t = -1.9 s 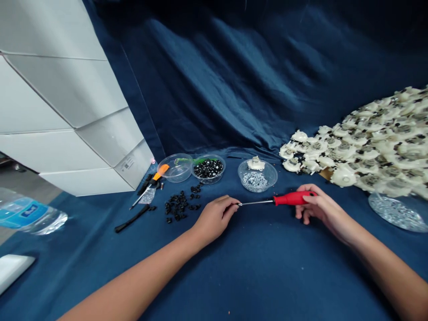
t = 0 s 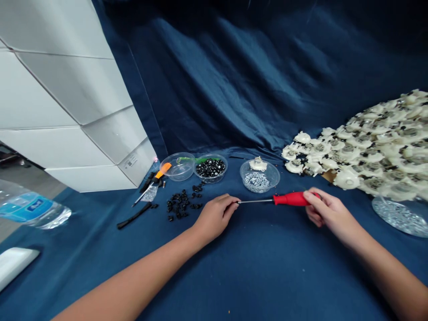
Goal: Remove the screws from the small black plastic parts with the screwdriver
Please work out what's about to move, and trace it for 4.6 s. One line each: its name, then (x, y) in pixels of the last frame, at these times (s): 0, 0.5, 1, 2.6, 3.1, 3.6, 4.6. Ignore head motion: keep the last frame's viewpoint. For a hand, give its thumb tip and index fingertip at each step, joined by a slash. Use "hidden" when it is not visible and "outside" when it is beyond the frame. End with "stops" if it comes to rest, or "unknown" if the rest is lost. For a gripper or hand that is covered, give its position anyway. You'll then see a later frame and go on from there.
red-handled screwdriver: (284, 200) (284, 200) (285, 205) (287, 193) (290, 196) (291, 197) (315, 170)
right hand: (303, 194)/(305, 202) (303, 192)/(303, 201) (301, 193)/(306, 210) (305, 186)/(300, 195) (310, 186)/(311, 203) (311, 187)/(315, 204) (328, 194)/(330, 172)

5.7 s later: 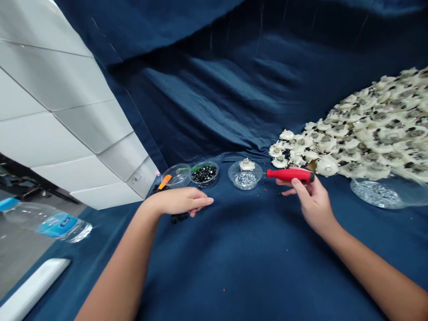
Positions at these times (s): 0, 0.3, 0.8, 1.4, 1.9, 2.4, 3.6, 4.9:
red-handled screwdriver: (276, 174) (278, 176) (264, 174) (269, 150) (263, 180) (265, 180) (263, 183) (266, 177)
small black plastic part: hidden hidden (224, 189) (221, 189) (230, 194) (229, 192) (230, 198) (229, 190)
left hand: (217, 203)/(201, 214) (241, 201)/(233, 211) (227, 185)/(220, 197) (225, 185)/(218, 195) (229, 195)/(233, 196) (230, 191)/(228, 196) (232, 191)/(223, 201) (230, 192)/(225, 197)
right hand: (293, 179)/(291, 170) (298, 173)/(284, 177) (271, 171)/(272, 168) (286, 138)/(281, 144) (278, 172)/(267, 181) (280, 172)/(269, 180) (276, 173)/(267, 182) (282, 170)/(271, 178)

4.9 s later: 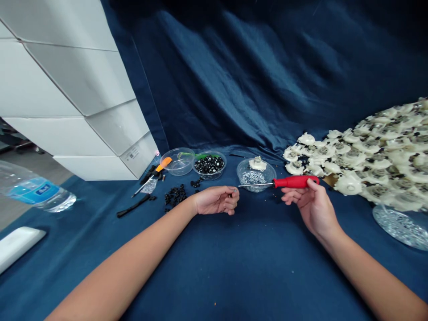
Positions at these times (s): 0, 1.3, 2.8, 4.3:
left hand: (237, 191)/(231, 196) (238, 192)/(235, 200) (239, 193)/(250, 196) (241, 190)/(245, 189)
right hand: (304, 179)/(288, 186) (309, 182)/(296, 180) (315, 177)/(299, 183) (317, 177)/(299, 182)

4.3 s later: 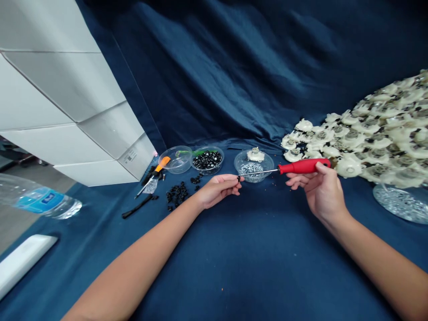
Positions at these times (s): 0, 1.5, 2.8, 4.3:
red-handled screwdriver: (288, 169) (286, 173) (281, 175) (278, 176)
right hand: (314, 162)/(296, 169) (305, 161)/(301, 167) (295, 168)/(291, 163) (291, 170)/(288, 164)

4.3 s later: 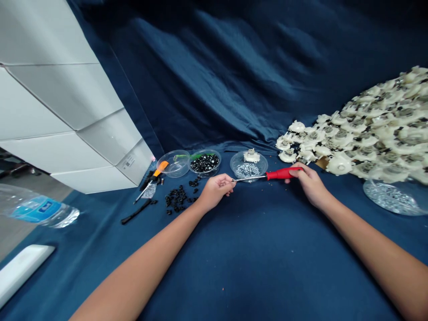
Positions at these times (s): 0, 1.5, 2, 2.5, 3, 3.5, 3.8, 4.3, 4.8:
red-handled screwdriver: (274, 176) (274, 176) (275, 174) (274, 174) (274, 174) (276, 177) (263, 192) (258, 203) hidden
left hand: (237, 184)/(234, 186) (239, 184)/(236, 187) (239, 185)/(239, 187) (239, 186)/(239, 187) (239, 186)/(239, 187) (240, 185)/(238, 189) (241, 187)/(241, 191) (236, 183)/(234, 191) (231, 177)/(231, 186)
right hand: (286, 169)/(284, 164) (288, 168)/(287, 165) (293, 164)/(289, 165) (289, 166)/(286, 168) (290, 165)/(292, 172) (290, 168)/(287, 167) (283, 172)/(286, 178) (278, 220)/(268, 205) unknown

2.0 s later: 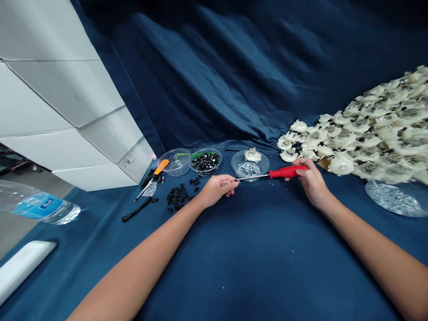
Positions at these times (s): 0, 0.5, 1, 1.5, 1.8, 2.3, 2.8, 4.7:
red-handled screwdriver: (276, 174) (275, 174) (275, 174) (277, 177) (264, 191) (259, 203) hidden (281, 180)
left hand: (240, 185)/(240, 186) (240, 185)/(239, 186) (240, 185)/(239, 187) (241, 185)/(239, 188) (242, 187)/(241, 190) (237, 183)/(235, 191) (232, 177)/(232, 186) (237, 183)/(239, 188)
right hand: (294, 164)/(290, 164) (290, 166)/(288, 168) (292, 165)/(293, 172) (291, 168)/(288, 167) (284, 172)/(287, 178) (279, 220)/(269, 205) unknown

